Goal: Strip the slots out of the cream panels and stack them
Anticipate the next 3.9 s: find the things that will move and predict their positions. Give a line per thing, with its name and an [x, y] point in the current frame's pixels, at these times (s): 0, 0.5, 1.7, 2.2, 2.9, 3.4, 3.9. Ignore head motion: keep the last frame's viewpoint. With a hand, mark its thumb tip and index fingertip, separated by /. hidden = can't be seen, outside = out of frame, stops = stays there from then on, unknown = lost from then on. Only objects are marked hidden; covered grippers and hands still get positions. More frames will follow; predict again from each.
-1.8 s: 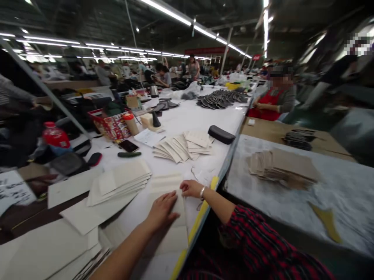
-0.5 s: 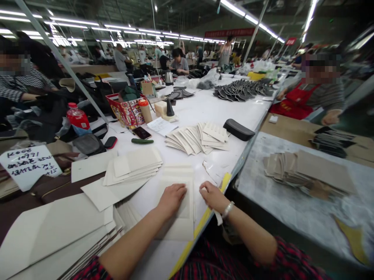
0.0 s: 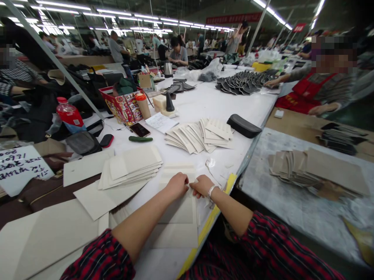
thin cream strip: hidden [188, 191] [188, 247] [251, 215] hidden hidden hidden
left hand: [186, 187]/[187, 184] [184, 194]/[185, 186] [182, 218]/[183, 196] [177, 196]/[179, 188] [182, 187]/[181, 186] [179, 193]/[181, 186] [177, 215]/[179, 195]
right hand: [191, 186]/[193, 189] [191, 186]/[193, 188] outside [258, 213]/[259, 209] [185, 188]/[187, 193] [186, 189]/[185, 194] [182, 190]/[182, 187]

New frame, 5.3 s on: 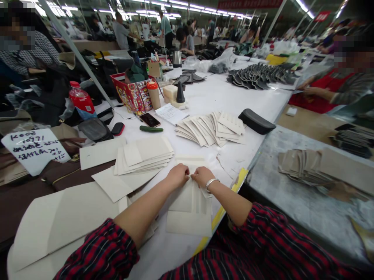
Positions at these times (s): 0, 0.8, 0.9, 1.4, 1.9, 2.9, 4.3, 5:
thin cream strip: hidden [186, 181] [186, 182] [184, 185] [188, 251] hidden hidden hidden
left hand: [186, 177]/[188, 175] [182, 203]/[185, 188] [184, 204]/[185, 188] [183, 210]/[186, 185] [182, 213]/[185, 187] [179, 182]/[181, 179] [181, 211]/[182, 185] [175, 206]/[181, 186]
right hand: [192, 175]/[194, 179] [190, 182]/[188, 175] [188, 183]/[187, 176] [187, 185]/[187, 184] outside [184, 180]/[187, 187] [182, 186]/[182, 185] [191, 260]/[190, 258]

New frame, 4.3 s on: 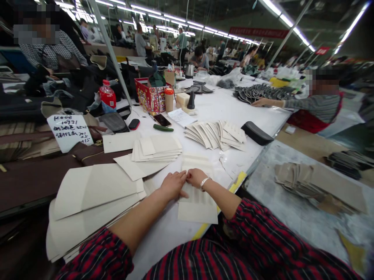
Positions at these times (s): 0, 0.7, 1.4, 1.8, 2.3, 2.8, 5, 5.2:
cream slotted panel: [197, 188] [199, 189] [198, 190] [198, 189] [203, 187] [202, 189] [237, 129] [238, 127]
thin cream strip: hidden [185, 227] [195, 186] [193, 189] [215, 249] hidden hidden hidden
thin cream strip: hidden hidden hidden [183, 186] [180, 218] [255, 212] hidden hidden
left hand: [187, 198]/[189, 177] [182, 193]/[188, 177] [185, 173]/[184, 171] [182, 213]/[183, 213] [178, 240]/[172, 244] [184, 198]/[187, 194] [229, 133]/[221, 128] [216, 134]/[212, 127]
right hand: [189, 178]/[189, 177] [197, 230]/[195, 229] [187, 172]/[190, 174] [188, 173]/[190, 176] [181, 218]/[179, 203] [253, 213]/[254, 206] [253, 144]/[248, 143] [249, 137]/[248, 135]

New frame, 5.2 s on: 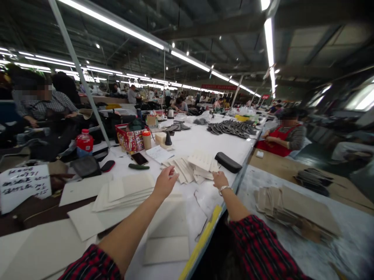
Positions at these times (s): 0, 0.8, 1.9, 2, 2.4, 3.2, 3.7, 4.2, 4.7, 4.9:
cream slotted panel: [168, 228] [165, 239] [168, 236] [167, 236] [166, 233] [167, 230] [160, 238] [156, 246] [158, 243] [159, 239]
thin cream strip: hidden [182, 228] outside [236, 267] hidden hidden hidden hidden hidden hidden
thin cream strip: hidden hidden hidden hidden hidden [176, 225] [174, 229] [173, 274] outside outside
left hand: [177, 174]/[175, 167] [180, 244]/[182, 226] [178, 258]/[179, 233] [176, 254]/[178, 237] [175, 222]/[177, 220] [173, 226]/[176, 217] [170, 253]/[173, 229] [166, 268]/[173, 230] [167, 263]/[175, 230] [164, 231]/[167, 221]
right hand: [211, 171]/[212, 169] [186, 224]/[183, 218] [236, 264]/[235, 268] [241, 253]/[241, 254] [181, 220]/[184, 227] [179, 221]/[182, 227] [175, 227]/[175, 223] outside outside [247, 263]/[250, 263]

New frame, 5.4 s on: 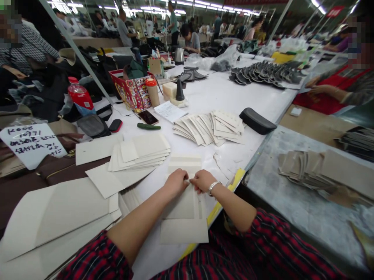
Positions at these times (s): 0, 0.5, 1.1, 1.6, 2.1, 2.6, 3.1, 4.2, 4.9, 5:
thin cream strip: hidden hidden [185, 184] [184, 251] [196, 216] [193, 203] [190, 203] outside [255, 219] hidden
thin cream strip: hidden hidden hidden hidden hidden hidden hidden [180, 222] [259, 214] hidden
left hand: [187, 183]/[187, 180] [187, 186]/[187, 182] [184, 211]/[186, 189] [182, 217]/[185, 189] [176, 188]/[179, 183] [179, 182]/[180, 181] [176, 203]/[178, 189] [177, 221]/[183, 191] [166, 189]/[171, 182] [165, 185]/[171, 180]
right hand: [190, 181]/[193, 186] [191, 183]/[192, 187] [188, 187]/[187, 186] [191, 268]/[190, 267] [186, 184]/[189, 191] [187, 181]/[188, 181] [185, 180]/[188, 181] [183, 256]/[182, 253] [260, 205]/[260, 204] [249, 198]/[250, 202]

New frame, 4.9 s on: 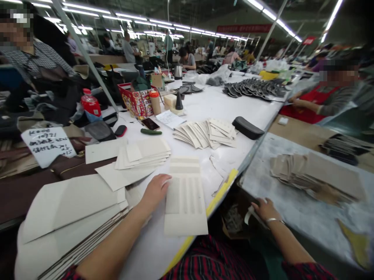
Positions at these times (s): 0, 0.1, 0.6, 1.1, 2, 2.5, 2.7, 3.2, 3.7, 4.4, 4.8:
thin cream strip: hidden hidden hidden hidden [173, 185] [177, 190] [178, 192] [176, 201] [169, 259] hidden hidden
left hand: [168, 183]/[172, 177] [167, 179]/[172, 175] [175, 181]/[176, 178] [173, 185]/[176, 178] [173, 211]/[174, 187] [172, 217]/[174, 190] [172, 217]/[174, 187] [172, 217]/[175, 189] [172, 217]/[175, 190] [168, 184]/[171, 182] [169, 184]/[171, 181]
right hand: [253, 200]/[253, 200] [242, 193]/[243, 197] [179, 180]/[180, 186] [179, 182]/[180, 187] [176, 189]/[176, 187] [178, 242]/[174, 237] [178, 196]/[178, 190] [176, 199]/[175, 199] [176, 275]/[176, 271] [186, 185]/[190, 192] [172, 182]/[179, 189]

